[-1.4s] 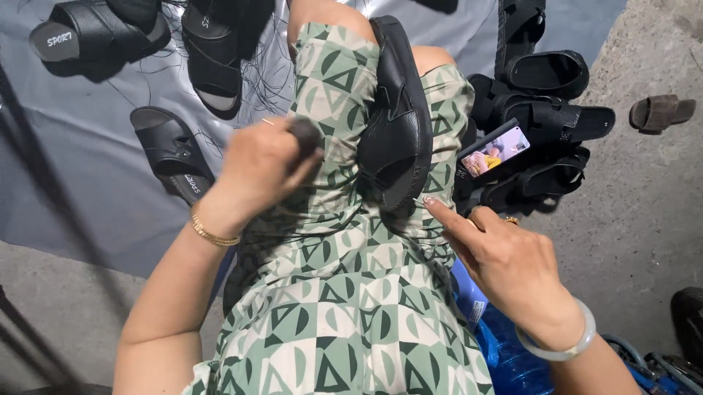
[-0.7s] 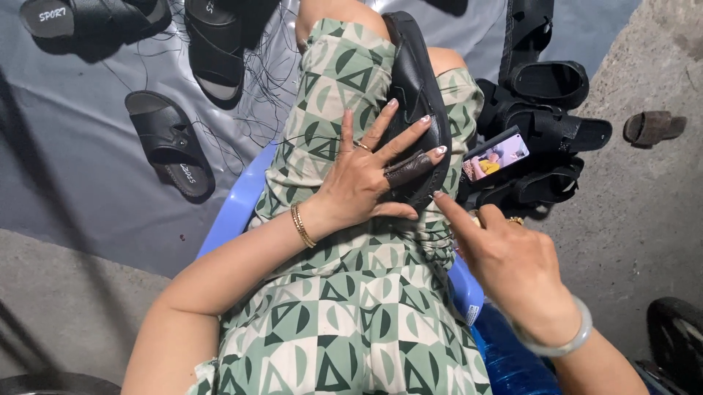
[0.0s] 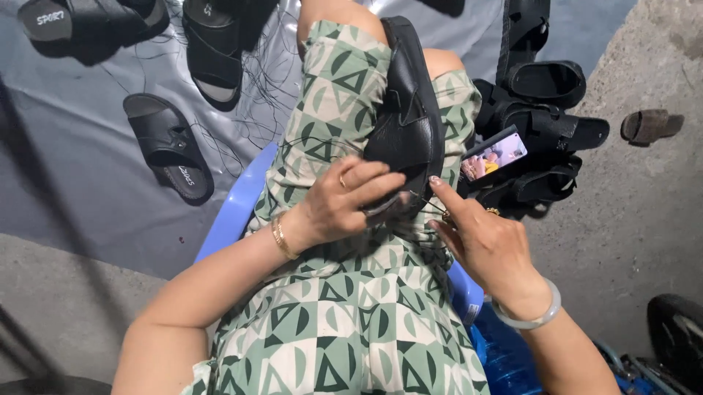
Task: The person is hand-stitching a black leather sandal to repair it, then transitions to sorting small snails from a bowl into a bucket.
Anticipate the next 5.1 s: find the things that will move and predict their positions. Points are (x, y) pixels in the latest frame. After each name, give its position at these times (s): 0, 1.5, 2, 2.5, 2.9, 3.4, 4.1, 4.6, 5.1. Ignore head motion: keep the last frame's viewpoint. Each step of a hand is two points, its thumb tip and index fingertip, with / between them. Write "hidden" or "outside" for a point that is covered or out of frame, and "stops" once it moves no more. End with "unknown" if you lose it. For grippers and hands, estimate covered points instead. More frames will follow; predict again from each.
wooden-handled stitching awl: (446, 215) (445, 209) (452, 230) (447, 222) (447, 221) (452, 213) (434, 222) (441, 233) (450, 226)
left hand: (401, 202)/(402, 200) (384, 174)/(374, 179) (399, 187)/(372, 199) (403, 183)/(378, 194) (385, 163)/(377, 142) (427, 179)/(428, 148) (402, 190)/(396, 185) (418, 232)/(416, 229) (415, 227)/(409, 238)
right hand: (437, 222)/(431, 184) (423, 206)/(428, 205) (431, 229)/(436, 233) (432, 220)/(435, 225) (415, 214)/(426, 201) (431, 199)/(434, 197) (434, 207)/(429, 220) (412, 227)/(409, 215) (410, 223)/(426, 204)

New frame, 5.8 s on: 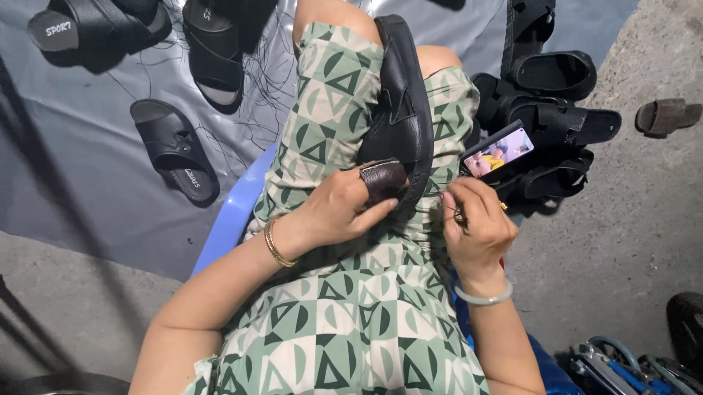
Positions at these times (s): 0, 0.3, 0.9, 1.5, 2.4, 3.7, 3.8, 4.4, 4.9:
wooden-handled stitching awl: (459, 216) (463, 204) (450, 218) (477, 222) (469, 219) (435, 224) (427, 223) (431, 226) (448, 229)
left hand: (393, 197)/(387, 191) (383, 187)/(368, 187) (377, 110)/(377, 132) (419, 217)/(393, 192) (411, 228)/(427, 158) (385, 259)/(378, 244) (373, 237)/(375, 224) (388, 258)/(388, 255) (388, 210)/(398, 185)
right hand: (444, 192)/(452, 183) (446, 183)/(447, 188) (419, 207)/(419, 203) (444, 209)/(449, 224) (471, 231)/(435, 191) (421, 234)/(408, 209) (424, 231)/(413, 203) (427, 228)/(421, 198) (444, 234)/(420, 211)

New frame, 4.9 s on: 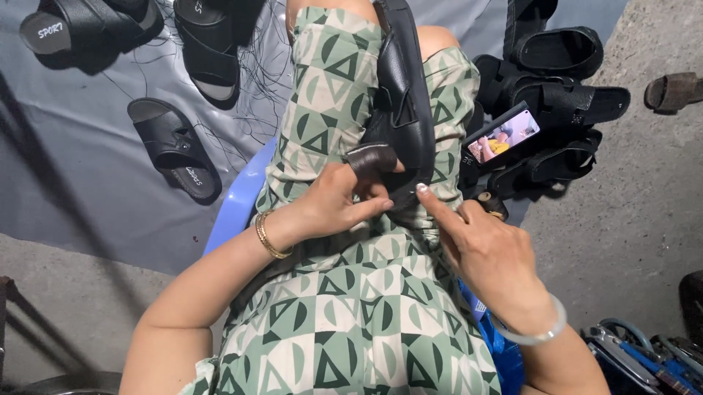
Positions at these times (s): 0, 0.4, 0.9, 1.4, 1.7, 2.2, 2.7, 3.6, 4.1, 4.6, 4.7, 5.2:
black leather sandal: (403, 104) (396, 106) (398, 107) (395, 107) (396, 105) (399, 106) (396, 105) (401, 106) (399, 118) stops
wooden-handled stitching awl: (453, 217) (447, 215) (439, 211) (444, 225) (435, 236) (429, 233) (436, 248) (518, 215) (460, 206) (443, 214) (456, 205) (492, 190)
left hand: (390, 200)/(399, 173) (393, 192)/(383, 188) (373, 186)/(362, 182) (386, 190)/(371, 196) (394, 203)/(390, 198) (402, 194)/(399, 188) (384, 194)/(382, 190) (385, 193)/(383, 188) (354, 152)/(333, 154) (370, 102)/(361, 120) (376, 88)/(352, 108) (381, 207)/(368, 213)
right hand: (449, 222)/(423, 199) (437, 238)/(436, 235) (415, 213)/(420, 216) (444, 211)/(439, 216) (449, 200)/(445, 208) (447, 199)/(440, 207) (445, 211)/(440, 222) (495, 207)/(511, 175) (431, 191)/(429, 194) (430, 189)/(433, 216) (437, 181)/(437, 207) (473, 175)/(461, 189)

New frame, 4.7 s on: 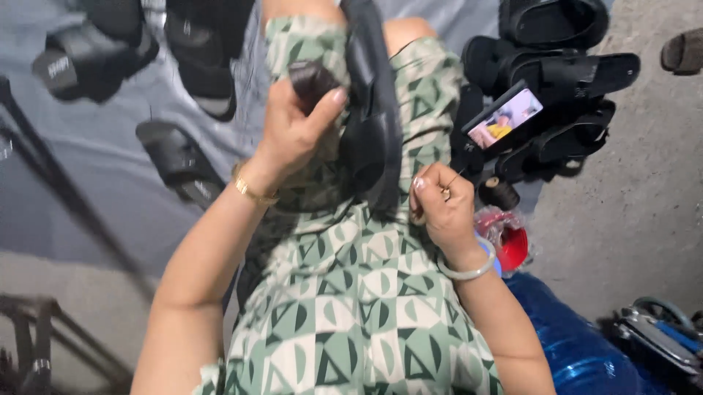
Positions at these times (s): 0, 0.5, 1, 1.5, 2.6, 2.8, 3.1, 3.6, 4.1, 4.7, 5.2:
black leather sandal: (370, 108) (370, 108) (402, 117) (376, 92) (367, 127) (367, 127) (367, 105) (359, 96) (364, 100) (350, 110) (358, 111)
wooden-handled stitching awl: (439, 197) (472, 180) (455, 170) (421, 172) hidden hidden (437, 219) (426, 208) (423, 202) (408, 211) (417, 210)
left hand: (343, 89)/(323, 111) (366, 205)/(355, 212) (267, 190)/(244, 176) (400, 220)/(380, 179) (288, 205)/(285, 196) (289, 186)/(273, 140) (383, 219)/(382, 151) (383, 214)/(378, 143) (388, 220)/(383, 149) (365, 255)/(365, 238) (356, 206)/(364, 181)
right hand: (418, 175)/(422, 201) (450, 168)/(440, 183) (441, 158)/(431, 158) (394, 177)/(406, 123) (441, 204)/(435, 183) (446, 226)/(428, 195) (426, 229)/(400, 199) (424, 212)/(392, 185) (424, 210)/(389, 182) (406, 212)/(385, 186) (417, 213)/(393, 197)

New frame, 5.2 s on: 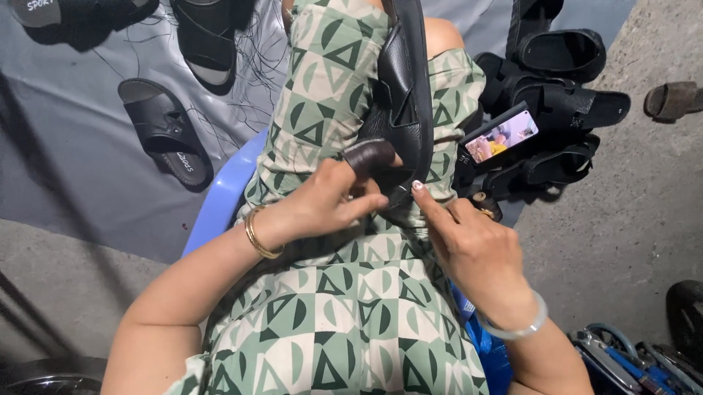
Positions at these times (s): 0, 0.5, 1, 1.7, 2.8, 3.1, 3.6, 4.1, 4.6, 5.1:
black leather sandal: (401, 101) (398, 106) (396, 104) (398, 103) (400, 100) (406, 99) (400, 101) (389, 94) stops
wooden-handled stitching awl: (442, 213) (438, 230) (446, 209) (506, 203) (501, 222) (457, 218) (508, 222) (462, 209) (460, 211) (447, 200)
left hand: (383, 201)/(395, 175) (376, 188)/(374, 182) (380, 191)/(370, 189) (390, 206)/(376, 192) (388, 204)/(391, 139) (399, 209)/(411, 146) (425, 200)/(424, 197) (405, 203)/(391, 202) (380, 184)/(384, 185) (400, 205)/(377, 200)
right hand: (440, 216)/(419, 196) (433, 241)/(432, 228) (426, 199)/(427, 198) (493, 186)/(491, 183) (542, 186)/(525, 204) (425, 218)/(427, 200) (488, 218)/(479, 224) (454, 220)/(428, 187) (448, 225)/(424, 186) (447, 206)/(406, 173)

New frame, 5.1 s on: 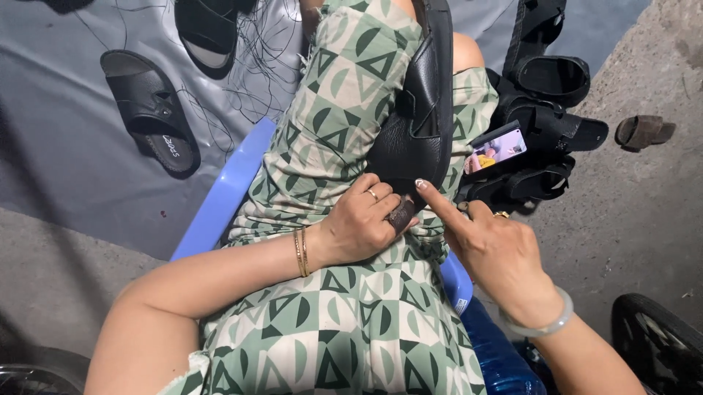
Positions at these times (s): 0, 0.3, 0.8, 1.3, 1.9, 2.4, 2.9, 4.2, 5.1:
black leather sandal: (418, 110) (421, 111) (431, 112) (431, 113) (438, 113) (430, 112) (425, 111) stops
wooden-handled stitching awl: (461, 215) (452, 216) (450, 212) (451, 211) (465, 217) (486, 229) hidden (492, 227) (479, 233)
left hand: (421, 218)/(397, 210) (412, 209)/(389, 209) (410, 200)/(398, 208) (416, 190)/(419, 185) (431, 200)/(428, 196) (420, 223)/(430, 167) (418, 216)/(427, 169) (415, 208)/(396, 203) (400, 194)/(389, 197)
right hand: (459, 219)/(425, 186) (445, 217)/(424, 188) (453, 218)/(442, 185) (446, 218)/(443, 190) (456, 218)/(445, 203) (477, 237)/(450, 196) (467, 266)/(452, 230) (472, 234)/(456, 202) (465, 241)/(445, 207)

